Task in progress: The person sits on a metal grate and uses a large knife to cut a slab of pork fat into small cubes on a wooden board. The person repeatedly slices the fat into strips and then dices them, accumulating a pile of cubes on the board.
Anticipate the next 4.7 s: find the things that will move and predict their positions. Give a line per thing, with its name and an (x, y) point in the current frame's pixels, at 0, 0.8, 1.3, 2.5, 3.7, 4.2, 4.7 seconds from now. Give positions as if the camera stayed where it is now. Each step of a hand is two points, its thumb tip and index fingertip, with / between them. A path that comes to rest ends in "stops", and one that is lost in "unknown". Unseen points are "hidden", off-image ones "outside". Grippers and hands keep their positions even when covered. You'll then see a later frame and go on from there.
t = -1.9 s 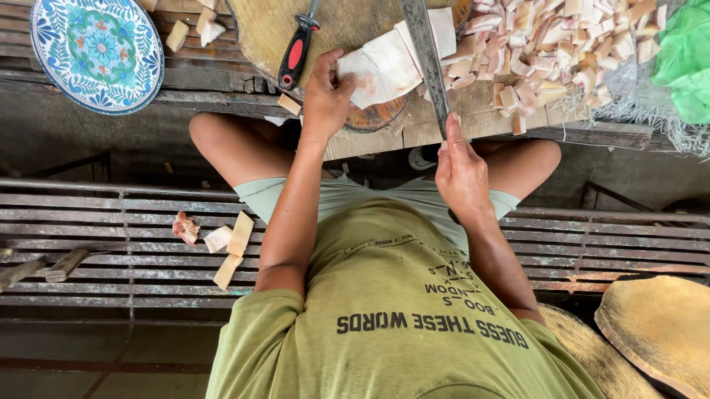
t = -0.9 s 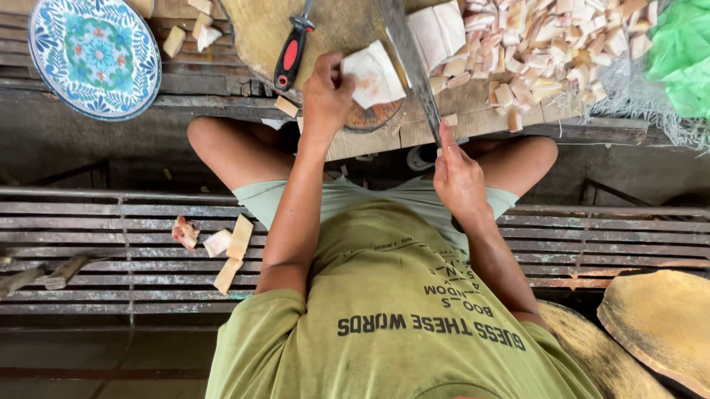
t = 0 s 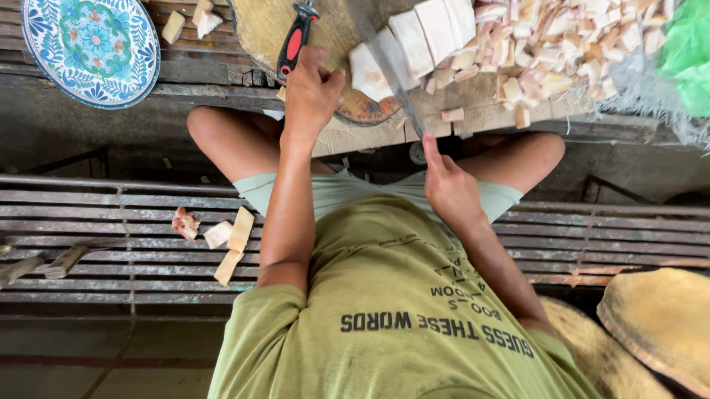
large knife: (394, 83) (502, 85) (507, 82) (526, 93) (512, 71) (526, 74) (484, 65)
white pork fat slab: (410, 47) (419, 44) (335, 0) outside outside outside outside
pork fat strip: hidden hidden (471, 18) (496, 14) (425, 42) (424, 40) (424, 48)
left hand: (339, 68)/(325, 50) (462, 77)/(473, 18) outside (471, 45)/(494, 21) (414, 60)/(411, 36) (419, 58)/(412, 38) (383, 23)/outside
right hand: (442, 167)/(448, 137) (483, 145)/(509, 113) (488, 142)/(510, 113) (501, 145)/(530, 117) (480, 140)/(504, 108) (491, 146)/(521, 114) (474, 149)/(496, 110)

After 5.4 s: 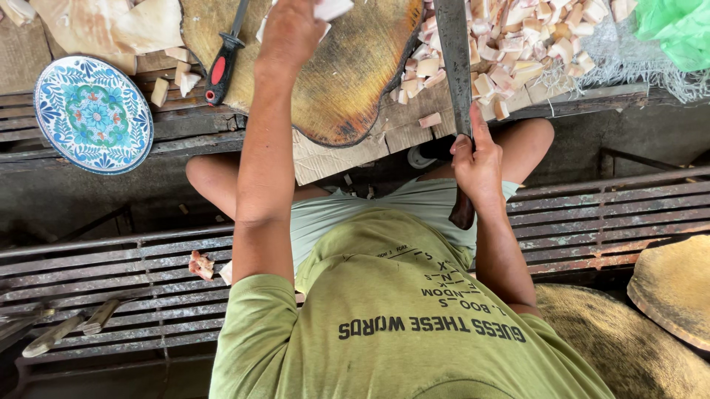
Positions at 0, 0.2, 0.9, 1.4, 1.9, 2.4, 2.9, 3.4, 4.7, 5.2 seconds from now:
large knife: (457, 72) (442, 76) (399, 66) (401, 74) (481, 69) (481, 72) (408, 86) (431, 77) (466, 67) (453, 74)
pork fat strip: (332, 8) (361, 35) (381, 59) (385, 50) (383, 50) (385, 45) (344, 35) (378, 55) hidden hidden
left hand: (324, 20)/(312, 0) (351, 55)/(345, 33) (375, 73)/(368, 49) (384, 73)/(370, 50) (389, 90)/(404, 64) (427, 68)/(435, 58) (337, 37)/(336, 30) (371, 51)/(365, 47) unknown
right hand: (464, 140)/(473, 102) (451, 146)/(460, 108) (432, 142)/(432, 102) (436, 148)/(436, 109) (481, 125)/(497, 83) (477, 131)/(497, 91) (440, 163)/(442, 126) (448, 144)/(455, 105) (470, 141)/(481, 104) (462, 145)/(471, 110)

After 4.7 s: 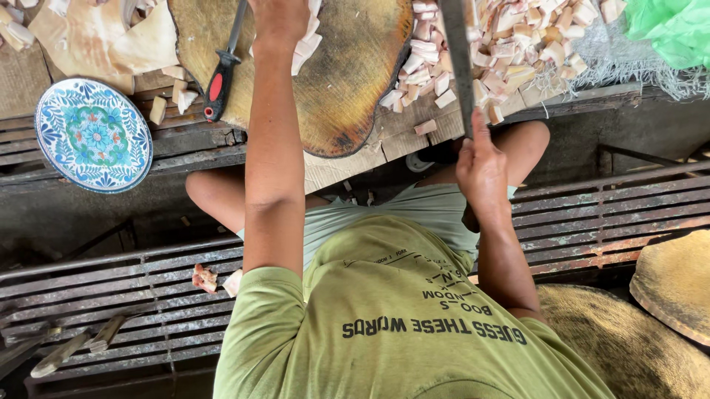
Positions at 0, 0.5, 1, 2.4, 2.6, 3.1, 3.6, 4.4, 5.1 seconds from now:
large knife: (461, 72) (449, 78) (433, 79) (453, 70) (391, 75) (381, 75) (388, 88) (501, 76) (412, 75)
white pork fat slab: hidden hidden (280, 46) (280, 46) (280, 46) (280, 46) (288, 22) (282, 39) (282, 39)
pork fat strip: hidden hidden hidden (374, 61) (371, 63) (369, 61) (388, 48) hidden hidden
right hand: (468, 144)/(478, 107) (460, 148)/(468, 113) (448, 151)/(457, 114) (449, 141)/(462, 106) (424, 138)/(421, 98) (423, 149)/(419, 110) (431, 157)/(432, 119) (478, 137)/(505, 108) (438, 145)/(438, 110)

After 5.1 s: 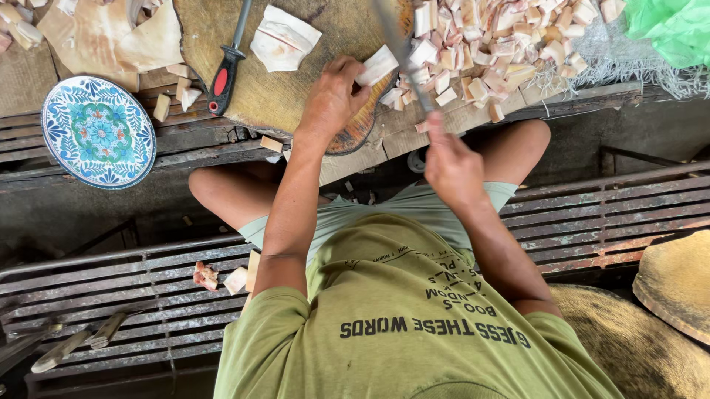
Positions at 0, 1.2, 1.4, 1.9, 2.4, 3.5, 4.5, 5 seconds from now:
large knife: (413, 75) (400, 92) (424, 79) (497, 72) (455, 71) (393, 98) (415, 89) (408, 94)
white pork fat slab: (284, 40) (295, 61) (304, 94) hidden hidden (323, 99) (351, 96) (350, 99)
pork fat strip: hidden (308, 43) (330, 40) (365, 59) (364, 74) (365, 81) hidden hidden
left hand: (368, 90)/(360, 74) (294, 46)/(289, 30) (321, 45)/(315, 37) (356, 92)/(355, 57) (361, 103)/(354, 76) (328, 116)/(307, 87) (348, 115)/(341, 105) (354, 117)/(342, 108)
right hand: (439, 145)/(439, 110) (439, 163)/(438, 128) (447, 145)/(449, 109) (480, 129)/(503, 97) (461, 140)/(470, 106) (433, 171)/(432, 137) (438, 156)/(442, 125) (434, 161)/(437, 128)

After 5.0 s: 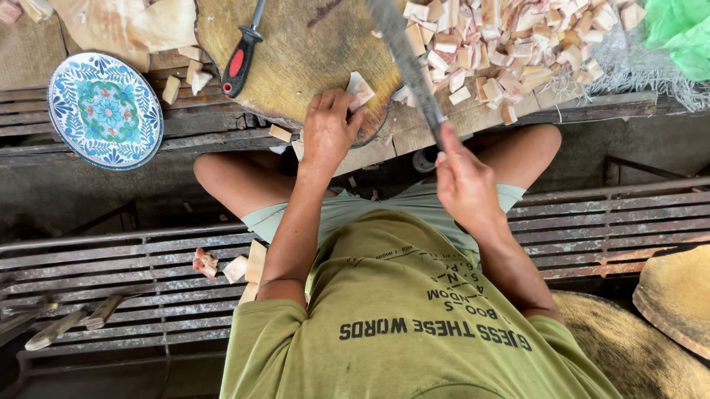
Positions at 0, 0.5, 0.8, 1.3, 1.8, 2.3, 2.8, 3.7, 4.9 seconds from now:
large knife: (420, 89) (397, 101) (379, 119) (400, 66) (385, 49) (386, 48) (443, 83) (395, 88) (396, 90)
long pork fat slab with skin: (166, 23) (166, 23) (166, 23) (166, 23) (184, 11) (177, 27) (317, 30) (342, 85) (348, 90)
left hand: (362, 109)/(351, 99) (348, 120)/(346, 106) (319, 109)/(313, 95) (277, 70)/(268, 54) (186, 42)/(139, 3) (186, 43)/(165, 20) (287, 84)/(303, 65) (304, 123)/(322, 112) (318, 140)/(284, 102)
right hand: (442, 159)/(448, 125) (427, 170)/(426, 136) (438, 173)/(443, 139) (414, 113)/(421, 88) (400, 101)/(400, 105) (397, 105)/(399, 104) (438, 134)/(438, 130) (428, 141)/(423, 107) (432, 149)/(427, 113)

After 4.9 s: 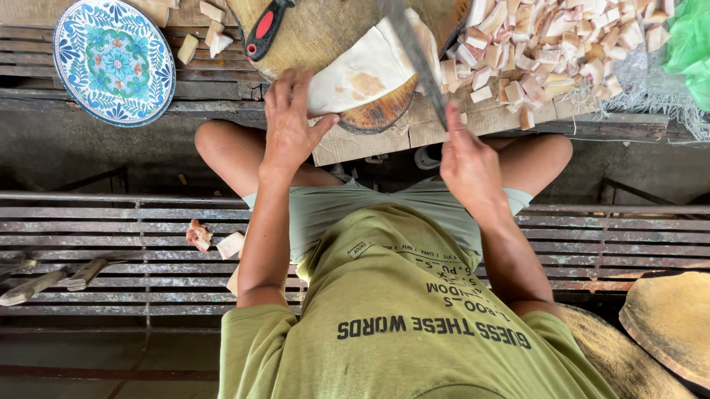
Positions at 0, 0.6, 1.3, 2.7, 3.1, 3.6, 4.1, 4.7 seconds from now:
large knife: (426, 75) (435, 79) (531, 68) (382, 82) (399, 78) (462, 74) (388, 85) (375, 93)
long pork fat slab with skin: (375, 69) (372, 68) (374, 57) (378, 56) (386, 49) (383, 47) (387, 46) (399, 45)
left hand: (334, 119)/(305, 73) (321, 106)/(309, 88) (327, 115)/(308, 75) (333, 110)/(318, 76) (345, 99)/(333, 69) (346, 99)/(333, 73) (352, 101)/(330, 67) (330, 95)/(322, 68)
right hand: (453, 142)/(456, 103) (454, 147)/(457, 109) (491, 140)/(524, 118) (433, 156)/(429, 122) (427, 147)/(428, 113) (450, 146)/(466, 122) (422, 157)/(421, 125) (426, 158)/(424, 130)

